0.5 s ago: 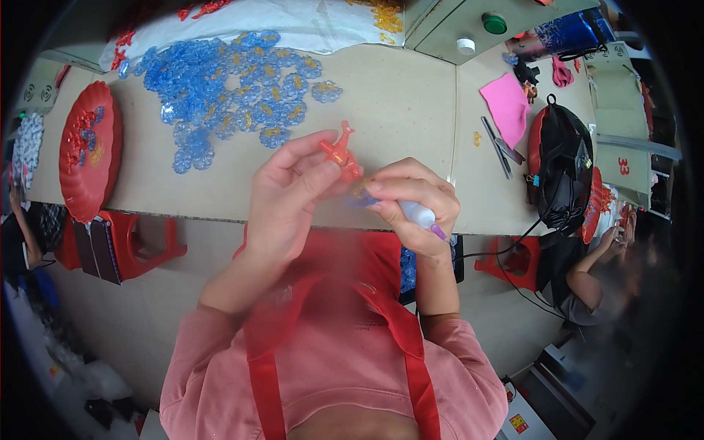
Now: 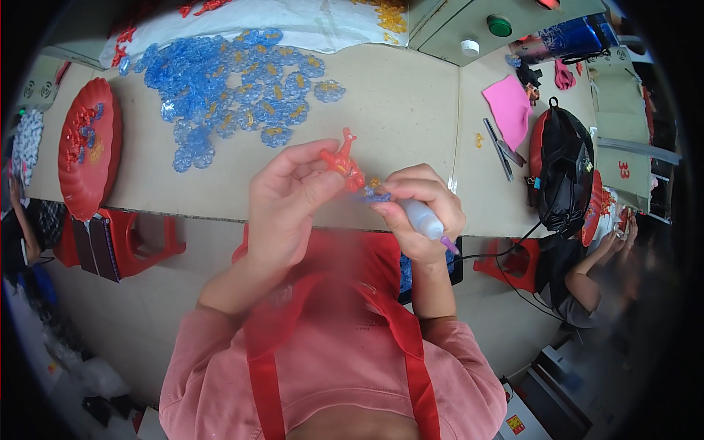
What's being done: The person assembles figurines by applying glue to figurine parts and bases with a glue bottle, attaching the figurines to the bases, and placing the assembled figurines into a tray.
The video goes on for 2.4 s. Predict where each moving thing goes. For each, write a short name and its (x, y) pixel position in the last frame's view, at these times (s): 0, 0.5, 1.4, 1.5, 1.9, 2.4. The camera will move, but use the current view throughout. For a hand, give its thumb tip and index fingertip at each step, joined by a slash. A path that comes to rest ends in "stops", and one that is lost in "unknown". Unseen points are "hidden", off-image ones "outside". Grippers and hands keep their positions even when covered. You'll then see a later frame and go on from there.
white glue bottle with purple nozzle: (424, 220) (417, 232) (407, 246) (408, 246) (410, 250) (411, 251)
left hand: (327, 173)/(331, 140) (329, 184)/(333, 151) (325, 173)/(329, 157) (326, 172)/(329, 157) (322, 166)/(331, 150) (328, 174)/(334, 156)
right hand: (375, 200)/(390, 184) (376, 205)/(385, 196) (377, 201)/(382, 198) stops

